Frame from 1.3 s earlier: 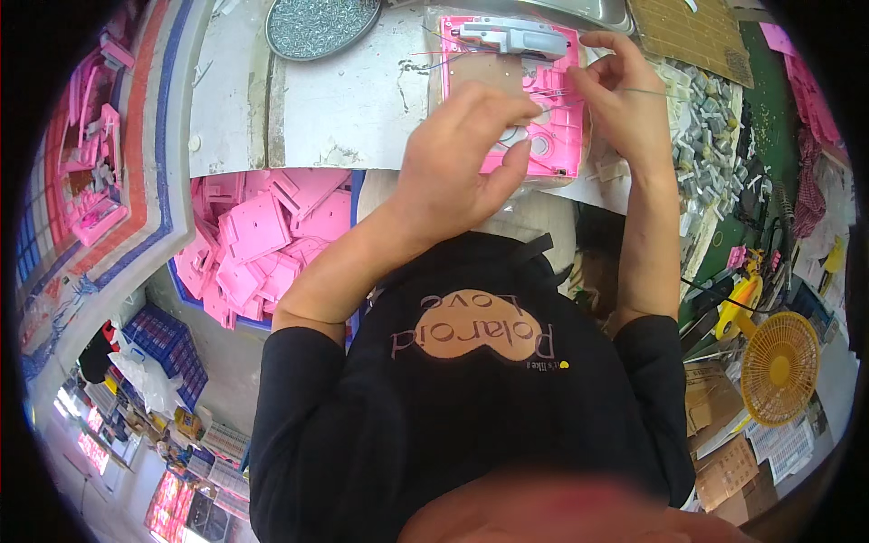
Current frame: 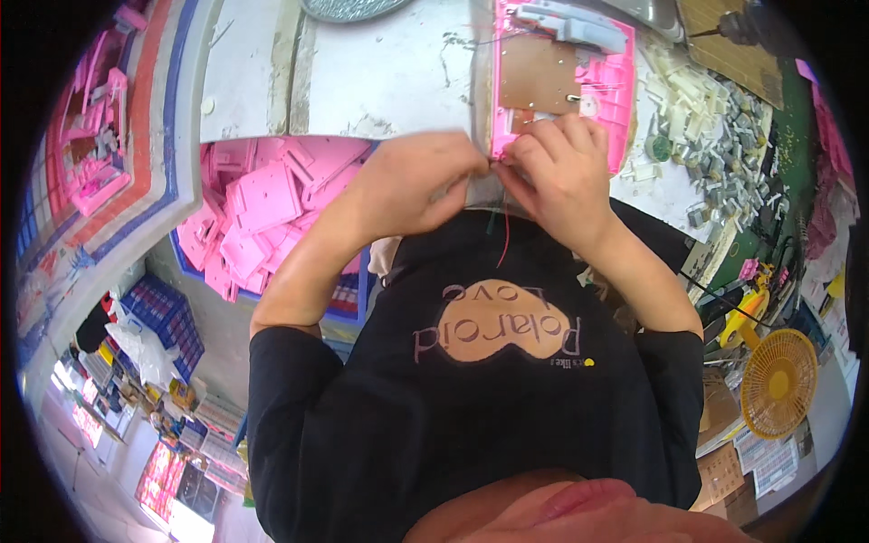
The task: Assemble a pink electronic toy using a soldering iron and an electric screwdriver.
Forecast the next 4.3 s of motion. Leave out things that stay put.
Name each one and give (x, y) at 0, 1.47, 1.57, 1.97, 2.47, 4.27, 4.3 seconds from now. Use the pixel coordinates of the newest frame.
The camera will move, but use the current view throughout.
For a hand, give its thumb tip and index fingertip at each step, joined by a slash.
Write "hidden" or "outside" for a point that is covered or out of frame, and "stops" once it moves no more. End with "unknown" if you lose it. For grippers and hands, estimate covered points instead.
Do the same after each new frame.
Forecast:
thin red and green wire pair: (501, 204) (493, 186) (489, 189) (491, 191) stops
left hand: (476, 190)/(479, 178) (489, 168)/(490, 155) (491, 170)/(493, 154) (490, 163)/(493, 150) (488, 169)/(497, 150) (598, 85)/(578, 76) (599, 85)/(579, 76)

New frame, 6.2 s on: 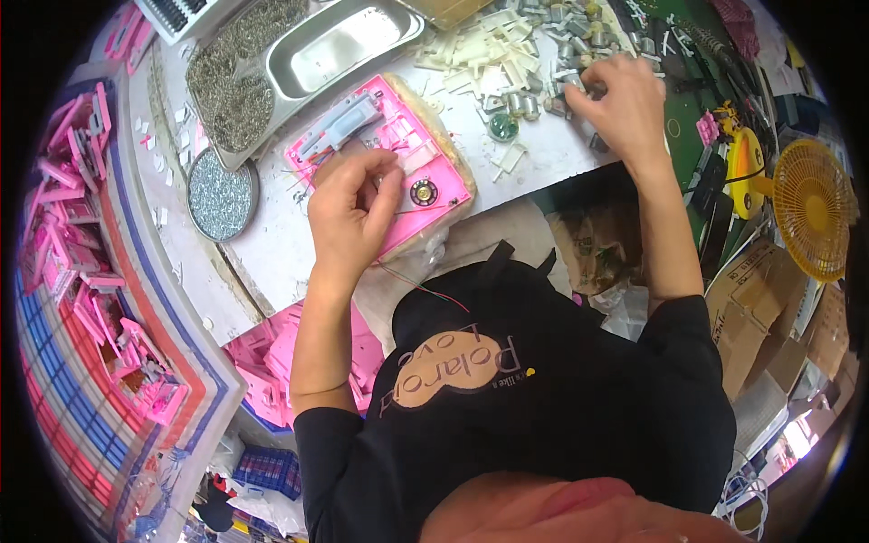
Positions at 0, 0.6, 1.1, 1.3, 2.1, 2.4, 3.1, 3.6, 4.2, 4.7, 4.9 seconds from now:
small silver motor: (595, 90) (508, 89) (596, 79) (608, 88) (568, 104) (518, 116) (456, 162) (431, 176) (439, 197) (448, 194) (451, 182)
left hand: (393, 170)/(390, 159) (493, 109)/(490, 98) outside outside outside outside (434, 207)/(428, 189) (428, 204)/(406, 177) (426, 216)/(409, 207) (426, 210)/(411, 199) (413, 191)/(401, 181)
right hand: (578, 86)/(599, 79) (503, 121)/(504, 68) (578, 98)/(597, 56) (587, 109)/(606, 68) (561, 128)/(565, 86) (528, 129)/(509, 103) (469, 181)/(436, 140) (446, 196)/(414, 158) (447, 208)/(426, 180) (460, 206)/(446, 184) (465, 193)/(453, 172)

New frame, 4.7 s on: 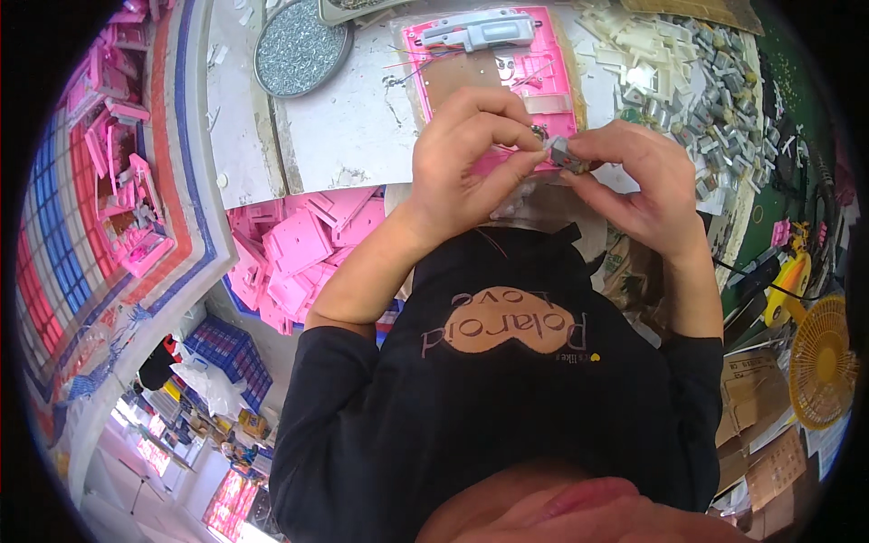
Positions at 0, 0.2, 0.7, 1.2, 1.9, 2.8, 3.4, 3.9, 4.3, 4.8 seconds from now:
small silver motor: (568, 156) (576, 147) (584, 143) (585, 145) (583, 78) (542, 64) hidden hidden hidden hidden
left hand: (532, 159)/(529, 141) (528, 134)/(527, 118) (547, 142)/(547, 128) (548, 141)/(550, 128) (520, 115)/(521, 102) (463, 101)/(456, 96) (477, 122)/(465, 106) (456, 90)/(418, 54) (454, 89)/(451, 67) (473, 84)/(492, 63)
right hand: (571, 174)/(576, 147) (581, 164)/(585, 139) (587, 159)/(594, 132) (586, 161)/(592, 134) (599, 86)/(587, 53) (556, 65)/(544, 41) (523, 69)/(505, 58) (534, 60)/(526, 46) (520, 71)/(510, 58) (517, 85)/(502, 66)

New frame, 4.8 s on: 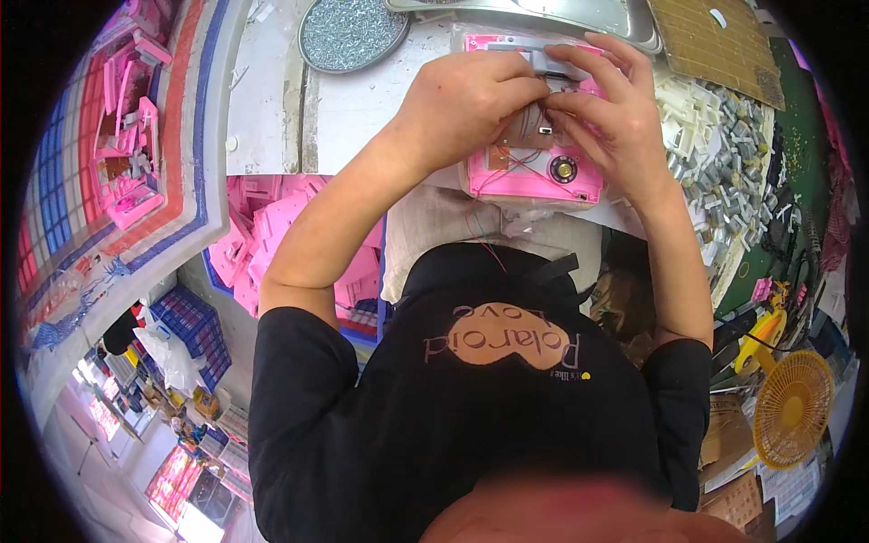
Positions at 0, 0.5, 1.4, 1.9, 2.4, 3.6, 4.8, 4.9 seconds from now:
black soldering iron: hidden hidden (782, 234) (744, 215) (664, 187) (668, 188) (662, 199) (661, 197)
left hand: (516, 103)/(541, 88) (568, 87)/(576, 76) (572, 107)/(572, 98) (569, 102)/(564, 100) (569, 100)/(567, 100) (573, 99)/(568, 97) (570, 111)/(575, 106) (571, 111)/(576, 107)
right hand: (558, 114)/(551, 94) (579, 104)/(579, 88) (784, 272)/(782, 262) (798, 361)/(802, 345) (658, 197)/(680, 175) (660, 201)/(685, 179) (652, 206)/(672, 185) (651, 203)/(672, 182)

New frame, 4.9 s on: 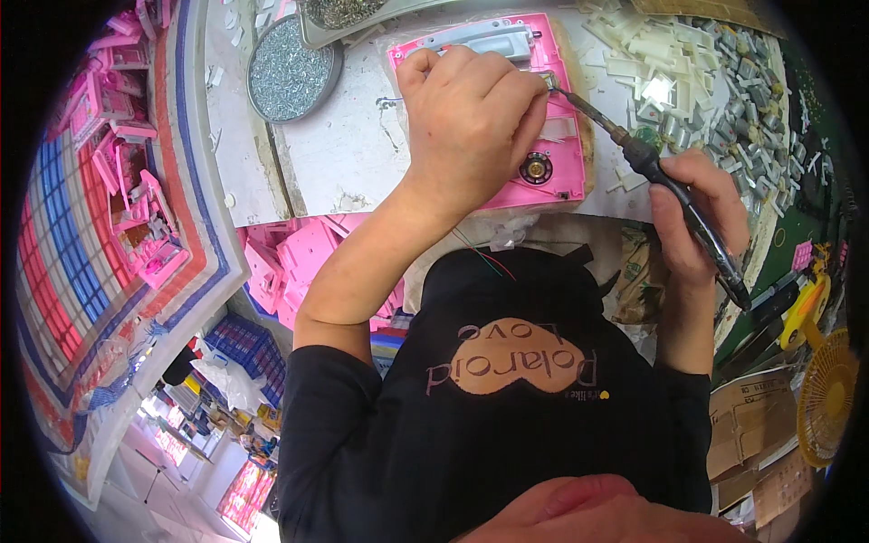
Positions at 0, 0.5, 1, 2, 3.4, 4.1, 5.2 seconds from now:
black soldering iron: (660, 178) (664, 183) (682, 183) (681, 183) (687, 176) (663, 136) (579, 45)
left hand: (533, 97)/(534, 92) (535, 96)/(534, 93) (531, 98)/(534, 92) (528, 104)/(537, 89) (523, 138)/(527, 131) (475, 76)/(478, 69) (478, 78)/(490, 79)
right hand: (648, 189)/(668, 159) (650, 193)/(673, 165) (669, 194)/(696, 168) (671, 197)/(698, 172) (678, 189)/(703, 163) (652, 160)/(675, 122) (510, 64)/outside

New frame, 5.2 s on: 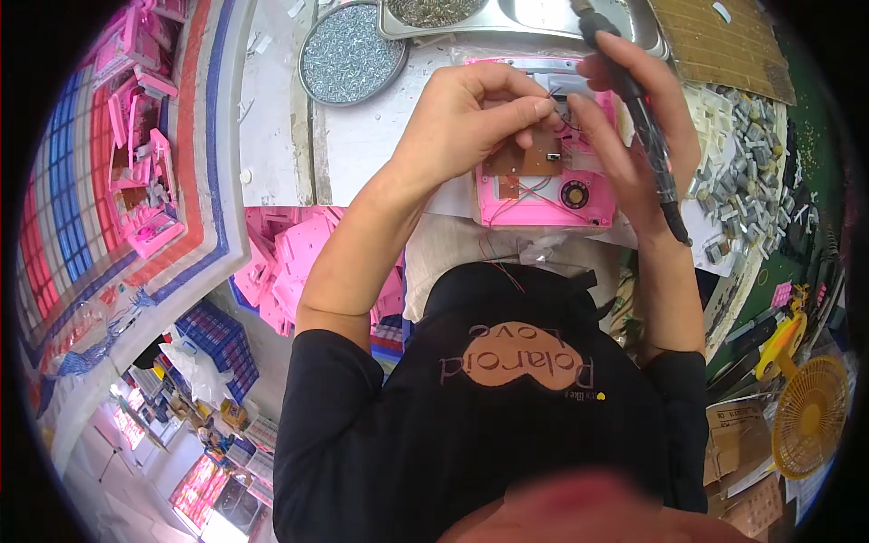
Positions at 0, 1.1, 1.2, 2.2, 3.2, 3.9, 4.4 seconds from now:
black soldering iron: (633, 98) (660, 134) (663, 141) (638, 189) (633, 186) (652, 198) (641, 185)
left hand: (545, 106)/(551, 109) (536, 100)/(523, 102) stops
right hand: (577, 102)/(597, 41) (634, 152)/(653, 117) (642, 159)/(662, 124) (623, 195)/(636, 170) (617, 186)/(625, 170) (640, 201)/(652, 180) (627, 190)/(634, 166)

